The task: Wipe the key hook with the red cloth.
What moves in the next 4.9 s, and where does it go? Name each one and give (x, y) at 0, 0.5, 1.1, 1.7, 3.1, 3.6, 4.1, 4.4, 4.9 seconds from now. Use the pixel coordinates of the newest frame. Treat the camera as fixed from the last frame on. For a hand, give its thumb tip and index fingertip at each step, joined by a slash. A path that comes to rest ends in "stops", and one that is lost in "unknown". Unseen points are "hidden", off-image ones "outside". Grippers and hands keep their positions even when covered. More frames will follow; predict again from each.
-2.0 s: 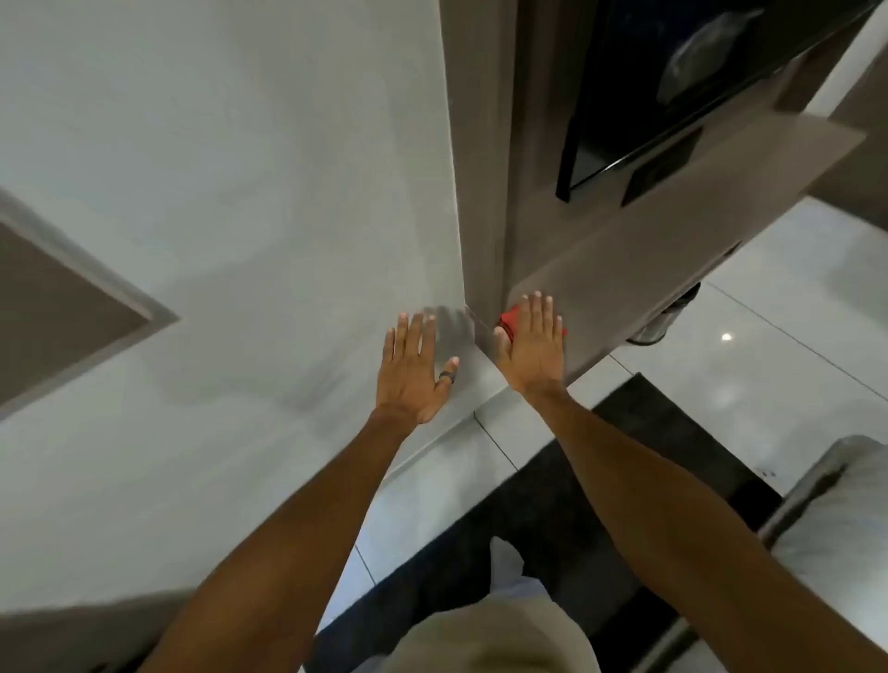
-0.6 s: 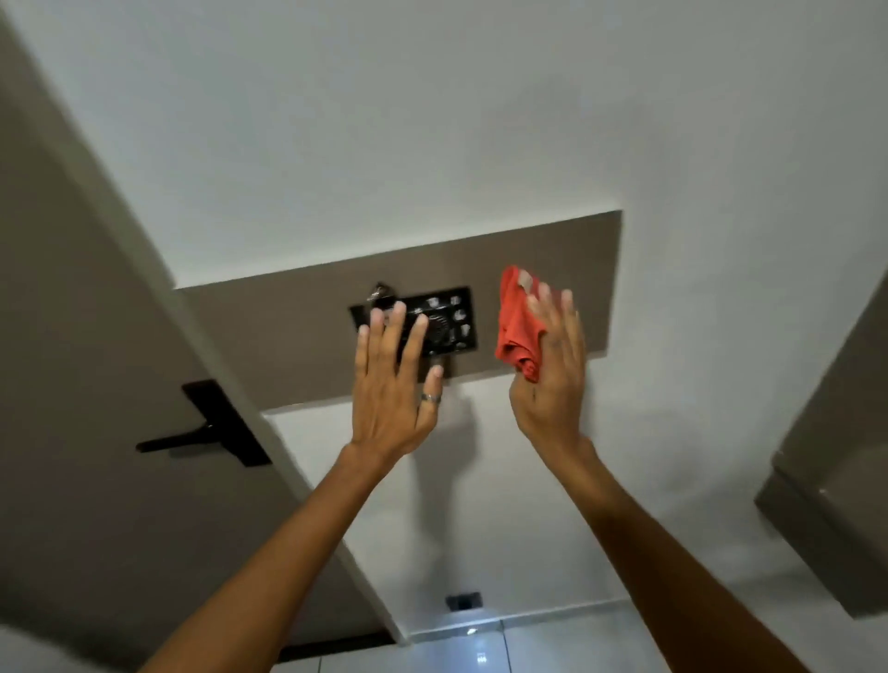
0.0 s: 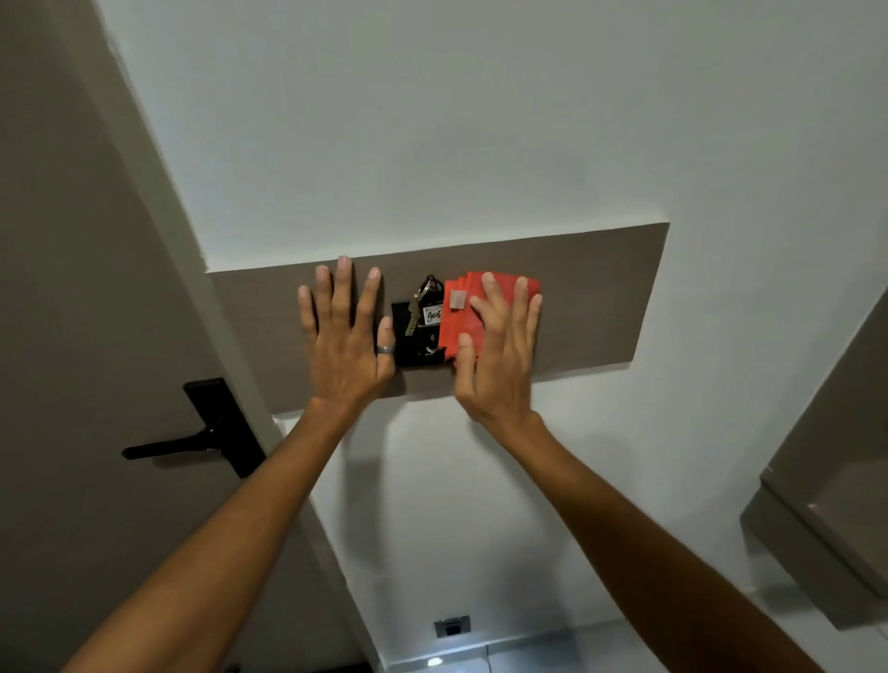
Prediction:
red cloth: (486, 314) (495, 328) (502, 308) (491, 313) (493, 317) (491, 307) (505, 308) (490, 300) (492, 311)
right hand: (465, 331)/(472, 294) (468, 333)/(474, 294) (479, 307)/(483, 270) (466, 335)/(465, 299) (468, 328)/(466, 295) (465, 317)/(463, 281) (478, 317)/(480, 281) (462, 308)/(461, 272) (464, 325)/(465, 294)

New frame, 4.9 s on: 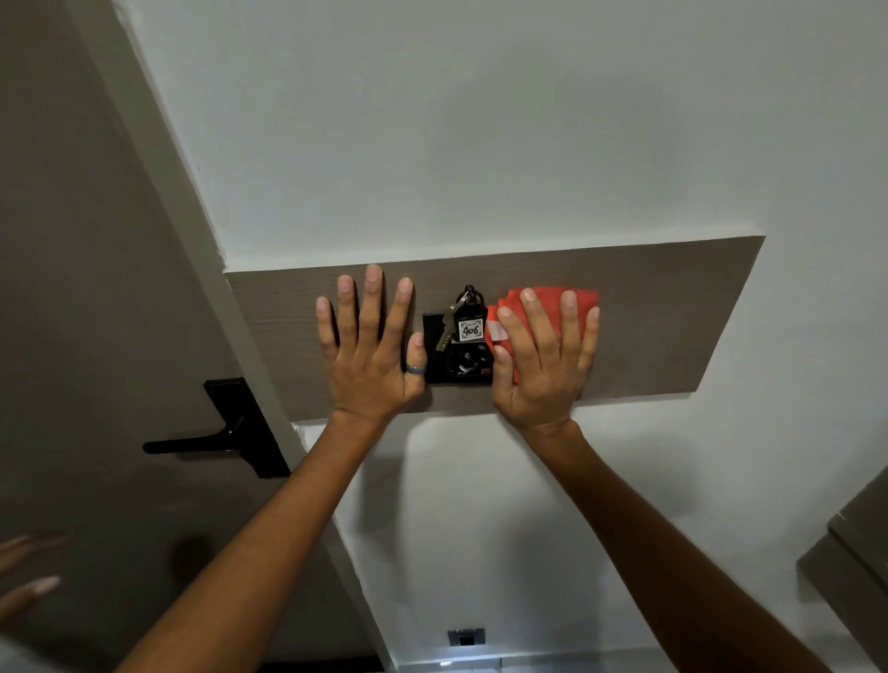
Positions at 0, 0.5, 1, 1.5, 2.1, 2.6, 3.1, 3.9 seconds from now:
red cloth: (538, 330) (480, 348) (469, 360) (470, 353) (470, 355) (529, 344) (534, 330) (541, 350)
left hand: (411, 331)/(391, 279) (414, 330)/(394, 280) (412, 331)/(395, 282) (406, 331)/(389, 281) (404, 327)/(389, 278) (400, 330)/(386, 280) (399, 328)/(383, 278) (393, 326)/(374, 282)
right hand: (504, 343)/(507, 308) (447, 366)/(456, 328) (435, 378)/(436, 345) (438, 361)/(442, 326) (433, 368)/(441, 329) (504, 348)/(515, 307) (502, 331)/(512, 292) (517, 372)/(515, 333)

